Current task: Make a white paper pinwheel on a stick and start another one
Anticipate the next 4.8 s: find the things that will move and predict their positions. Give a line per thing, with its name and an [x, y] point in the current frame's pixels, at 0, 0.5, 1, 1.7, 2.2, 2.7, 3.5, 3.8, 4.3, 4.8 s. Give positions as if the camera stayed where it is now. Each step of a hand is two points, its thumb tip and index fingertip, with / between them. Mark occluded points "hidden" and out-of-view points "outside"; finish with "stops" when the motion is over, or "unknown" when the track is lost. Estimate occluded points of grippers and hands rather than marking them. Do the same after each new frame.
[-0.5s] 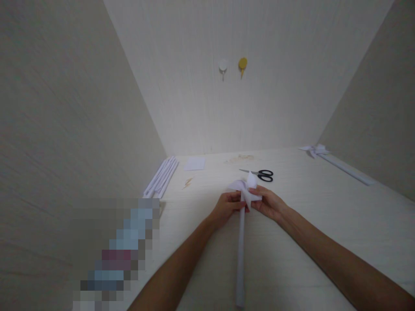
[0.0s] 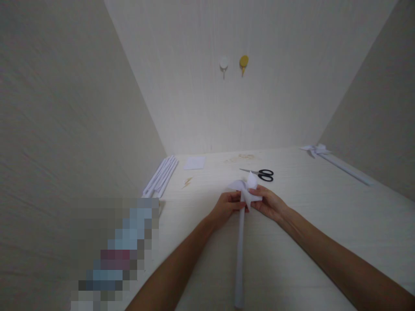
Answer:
white paper pinwheel on a stick: [241, 220] [242, 220] [242, 219] [233, 206] [224, 193] [233, 181] [220, 174] [236, 164] [304, 152] [305, 157]
left hand: [249, 205]/[251, 201] [249, 206]/[250, 203] [249, 203]/[252, 197] [233, 190]/[233, 183] [219, 180]/[220, 176] [237, 191]/[239, 191] [238, 191]/[239, 188] [239, 192]/[240, 189] stops
right hand: [248, 191]/[245, 185] [248, 191]/[245, 185] [249, 189]/[246, 185] [248, 187]/[244, 189] [234, 217]/[236, 211] [235, 208]/[236, 203] [241, 199]/[242, 199] [252, 188]/[255, 187] [315, 169]/[319, 170] [321, 172]/[321, 172]

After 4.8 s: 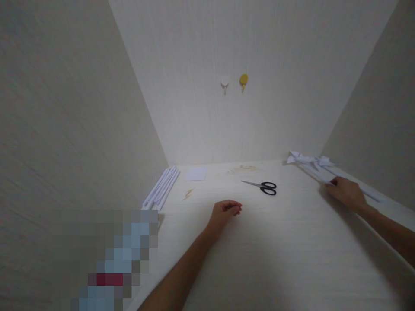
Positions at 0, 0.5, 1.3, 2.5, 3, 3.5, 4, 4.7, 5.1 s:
white paper pinwheel on a stick: [309, 169] [313, 174] [312, 175] [318, 178] stops
left hand: [240, 208]/[242, 207] [240, 208]/[242, 207] [240, 208]/[242, 207] [242, 211]/[238, 214] [201, 173]/[201, 174] [203, 179]/[199, 179] [202, 178]/[198, 179] [198, 177]/[197, 180] [197, 176]/[197, 176]
right hand: [327, 185]/[328, 186] [331, 189]/[332, 190] [328, 187]/[335, 185] [245, 205]/[251, 222] [244, 205]/[249, 220] stops

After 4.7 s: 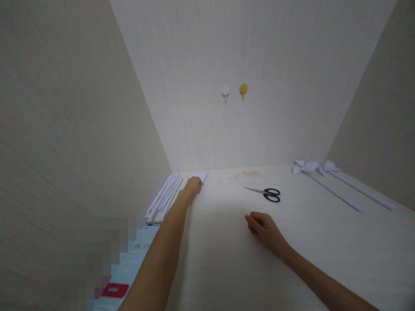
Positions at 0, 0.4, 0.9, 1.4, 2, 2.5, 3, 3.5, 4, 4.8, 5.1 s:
white square paper sheet: [203, 180] [204, 180] [204, 179] [204, 178] [252, 186] [253, 212] [248, 224] [232, 207] [258, 212] [255, 220] [250, 220]
left hand: [202, 184]/[200, 186] [200, 182]/[201, 183] [201, 181]/[200, 180] [200, 181]/[199, 180] [241, 195]/[241, 195] [254, 231]/[255, 229] [238, 214]/[231, 202] [223, 206]/[215, 196] [253, 228]/[250, 219] [256, 249]/[261, 233] [254, 249]/[254, 224]
right hand: [246, 216]/[252, 231] [245, 216]/[251, 230] [245, 216]/[251, 230] [245, 216]/[250, 230] [262, 199]/[258, 197] [257, 208]/[254, 195] [252, 215]/[250, 200] [258, 210]/[259, 194] [265, 203]/[272, 193] [263, 211]/[256, 208] [262, 226]/[254, 223]

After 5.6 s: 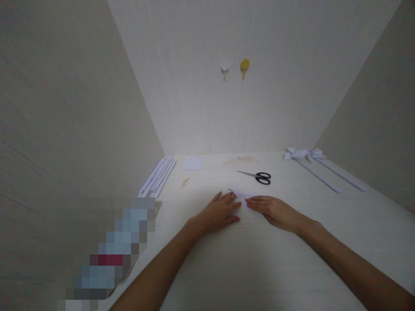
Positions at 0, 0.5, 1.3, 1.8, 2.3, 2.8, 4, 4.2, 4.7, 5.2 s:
right hand: [260, 209]/[245, 206] [264, 216]/[246, 206] [264, 220]/[246, 208] [267, 217]/[249, 204] [266, 217]/[249, 204] [266, 217]/[248, 205] [264, 213]/[249, 205] [264, 212]/[249, 204] [264, 212]/[249, 205] [259, 208]/[249, 203]

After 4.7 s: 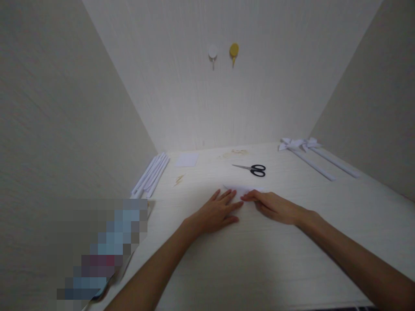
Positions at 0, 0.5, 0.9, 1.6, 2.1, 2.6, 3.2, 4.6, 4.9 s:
right hand: [258, 205]/[243, 199] [254, 201]/[244, 197] [252, 198]/[246, 198] [249, 202]/[238, 191] [247, 203]/[244, 193] [249, 203]/[247, 189] [248, 202]/[245, 189] [252, 193]/[252, 192] [245, 200]/[238, 191]

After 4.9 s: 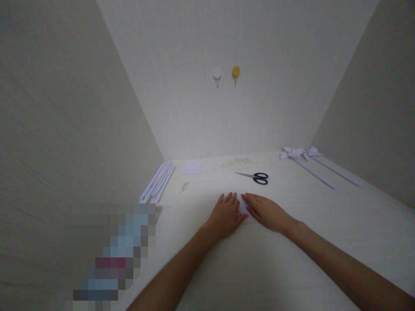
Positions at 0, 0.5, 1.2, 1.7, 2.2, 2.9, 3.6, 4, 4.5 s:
left hand: [248, 215]/[241, 201] [247, 216]/[246, 200] [248, 216]/[245, 201] [246, 217]/[243, 203] [235, 211]/[231, 205] [236, 212]/[235, 199] [232, 210]/[235, 200] [230, 209]/[234, 199] [226, 207]/[231, 200]
right hand: [249, 207]/[242, 198] [250, 208]/[241, 202] [250, 208]/[241, 200] [250, 208]/[240, 200] [249, 209]/[241, 201] [248, 211]/[239, 201] [262, 196]/[266, 202] [253, 205]/[249, 198] [265, 197]/[264, 195]

